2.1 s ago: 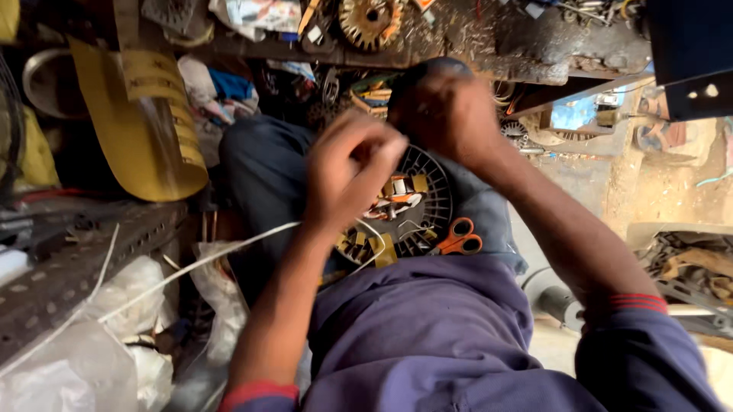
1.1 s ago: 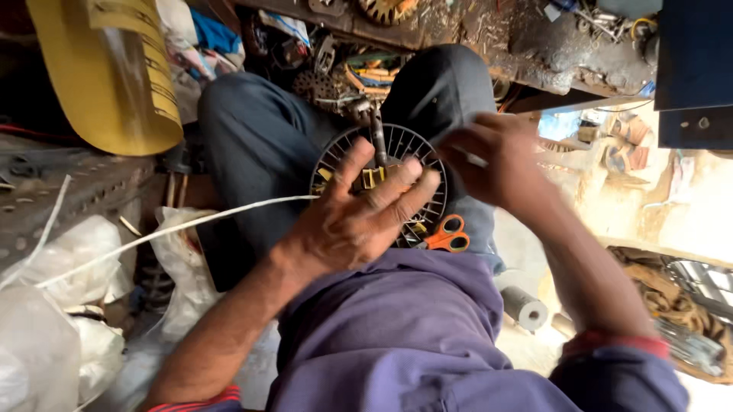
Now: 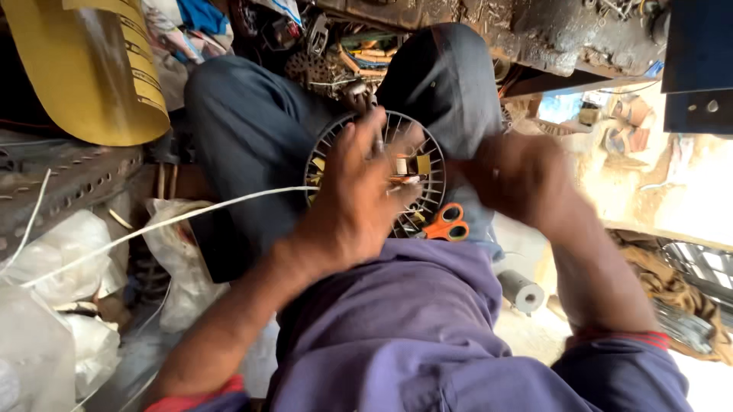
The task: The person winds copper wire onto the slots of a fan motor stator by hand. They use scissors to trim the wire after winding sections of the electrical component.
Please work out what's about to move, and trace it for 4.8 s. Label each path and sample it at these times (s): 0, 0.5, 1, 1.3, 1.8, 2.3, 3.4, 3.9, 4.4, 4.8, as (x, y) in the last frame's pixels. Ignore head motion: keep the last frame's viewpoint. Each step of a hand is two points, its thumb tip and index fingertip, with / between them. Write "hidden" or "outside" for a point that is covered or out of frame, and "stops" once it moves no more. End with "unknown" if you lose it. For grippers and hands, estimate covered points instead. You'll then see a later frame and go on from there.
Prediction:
thin copper wire: (444, 160) (448, 145) (452, 128) (454, 116) (399, 94) (406, 106) (425, 141) (454, 167) (407, 214) (416, 91)
fan motor stator with shaft: (389, 169) (392, 178) (390, 162) (403, 176) (381, 177) (404, 170) (393, 165) (400, 164) (388, 176) (385, 175)
left hand: (399, 180)/(401, 148) (391, 154)/(394, 143) (382, 132)/(375, 121) (395, 202)/(403, 188) (390, 130)/(387, 122) (405, 154)/(400, 150) (407, 192)/(407, 179) (396, 181)/(402, 167) (395, 151)/(398, 144) (415, 136)/(407, 127)
right hand: (442, 190)/(440, 181) (437, 213)/(433, 206) (414, 193)/(411, 187) (433, 197)/(433, 190) (395, 139)/(398, 130) (413, 114)/(412, 110) (440, 144)/(439, 135) (436, 186)/(434, 175) (440, 214)/(425, 210) (422, 110)/(430, 98)

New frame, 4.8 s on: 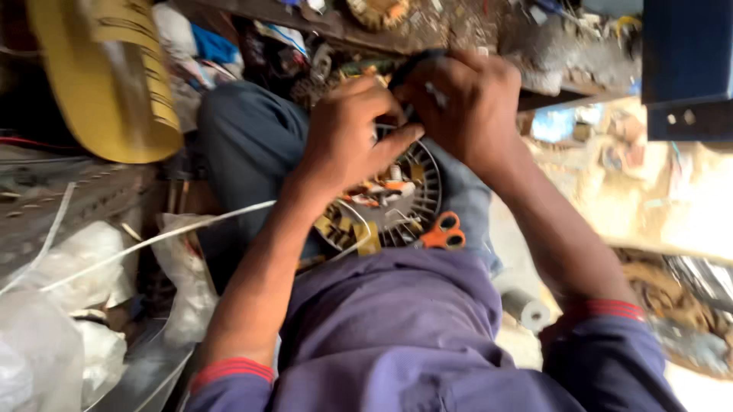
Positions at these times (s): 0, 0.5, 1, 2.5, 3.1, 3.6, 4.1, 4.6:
thin copper wire: (407, 105) (398, 125) (415, 148) hidden (428, 132) (414, 126) (400, 120) (403, 115)
fan motor stator with shaft: (378, 183) (394, 189) (399, 179) (385, 186) (385, 175) (388, 178) (377, 180) (388, 182)
left hand: (405, 145)/(397, 138) (405, 171)/(397, 168) (402, 189)/(410, 177) (389, 172)/(393, 160) (395, 203)/(401, 183) (389, 166)/(394, 155) (400, 152)/(397, 143) (401, 134)/(396, 130)
right hand: (413, 123)/(419, 111) (402, 130)/(402, 119) (425, 146)/(424, 137) (448, 240)/(448, 235) (434, 132)/(437, 121) (446, 229)/(435, 221) (418, 189)/(422, 179) (418, 140)/(422, 134)

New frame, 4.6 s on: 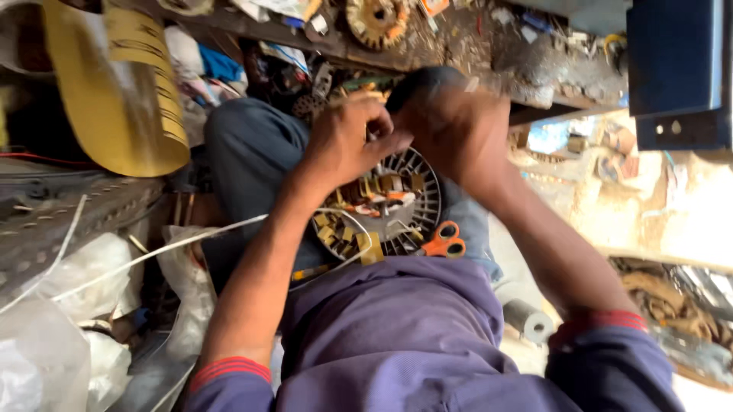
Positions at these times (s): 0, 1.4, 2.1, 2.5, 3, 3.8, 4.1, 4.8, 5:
thin copper wire: (395, 126) hidden (438, 156) (391, 135) hidden hidden (392, 125) (439, 89) (407, 98)
fan motor stator with shaft: (381, 190) (384, 189) (377, 177) (378, 185) (383, 194) (390, 183) (393, 193) (386, 181) (398, 181)
left hand: (393, 144)/(388, 140) (388, 180)/(391, 172) (401, 204)/(403, 182) (387, 163)/(385, 150) (396, 150)/(391, 142) (391, 174)/(397, 163) (405, 165)/(398, 149) (401, 207)/(395, 199) (402, 189)/(395, 181)
right hand: (409, 150)/(414, 144) (432, 219)/(424, 213) (441, 178)/(440, 168) (419, 216)/(408, 210) (410, 145)/(412, 143) (442, 228)/(431, 225) (403, 126)/(404, 121) (420, 132)/(425, 125) (413, 94)/(414, 94)

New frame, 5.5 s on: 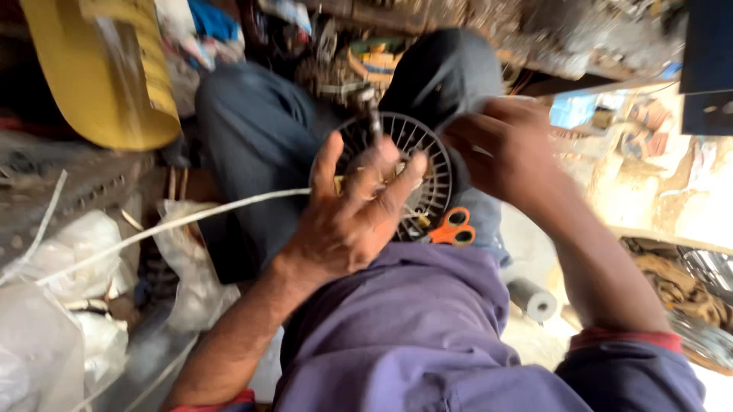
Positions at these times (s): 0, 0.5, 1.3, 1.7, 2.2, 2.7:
thin copper wire: (447, 135) (443, 111) (436, 73) (402, 107) (429, 64) (457, 101)
fan motor stator with shaft: (380, 167) (390, 177) (392, 170) (381, 174) (402, 174) (400, 170)
left hand: (406, 195)/(410, 175) (390, 165)/(397, 153) (410, 198)/(415, 176) (382, 144)/(380, 134) (410, 199)/(406, 188) (399, 196)/(401, 181)
right hand: (435, 158)/(434, 145) (441, 238)/(436, 220) (433, 143)/(436, 136) (409, 204)/(427, 196) (413, 118)/(413, 109) (464, 215)/(452, 201)

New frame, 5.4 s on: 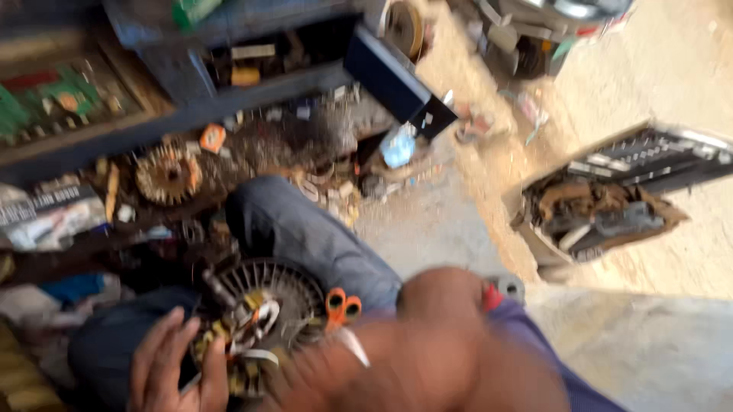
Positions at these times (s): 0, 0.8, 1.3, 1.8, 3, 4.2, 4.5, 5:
thin copper wire: hidden (248, 291) (258, 273) (235, 253) (236, 258) (217, 257) (213, 257) (216, 226)
fan motor stator with shaft: (243, 320) (246, 307) (224, 320) (225, 327) (230, 325) (226, 323) (228, 321) (221, 321)
left hand: (217, 352)/(193, 340) (240, 310)/(231, 306) (250, 327)/(243, 320) (199, 311)/(199, 305) (204, 302)/(204, 295) (207, 306)/(209, 295) (210, 286)/(208, 284) (223, 334)/(226, 324)
right hand: outside (253, 299)/(240, 303) (262, 263)/(261, 265) (317, 324)/(298, 325) (301, 320)/(301, 317) (311, 329)/(294, 333) (218, 250)/(222, 240) (236, 271)/(232, 265)

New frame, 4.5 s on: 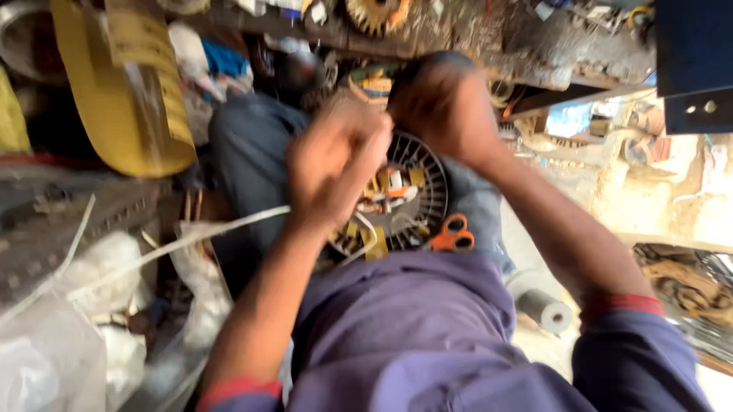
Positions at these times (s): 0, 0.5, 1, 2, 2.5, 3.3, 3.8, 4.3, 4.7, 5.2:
thin copper wire: (389, 117) (414, 88) (423, 155) (411, 131) (407, 120) (444, 150) (433, 96) (407, 112) (398, 110) (438, 80)
left hand: (394, 145)/(389, 141) (390, 198)/(402, 192) (398, 209)/(405, 189) (380, 160)/(389, 151) (386, 171)/(389, 165) (403, 203)/(413, 179) (402, 194)/(400, 177) (385, 165)/(389, 158) (390, 130)/(387, 129) (404, 206)/(399, 197)
right hand: (398, 114)/(408, 106) (402, 145)/(401, 136) (427, 160)/(427, 152) (448, 230)/(435, 225) (423, 206)/(433, 196) (447, 157)/(455, 149) (443, 219)/(435, 211) (425, 228)/(417, 221) (404, 112)/(409, 107) (451, 175)/(445, 166)

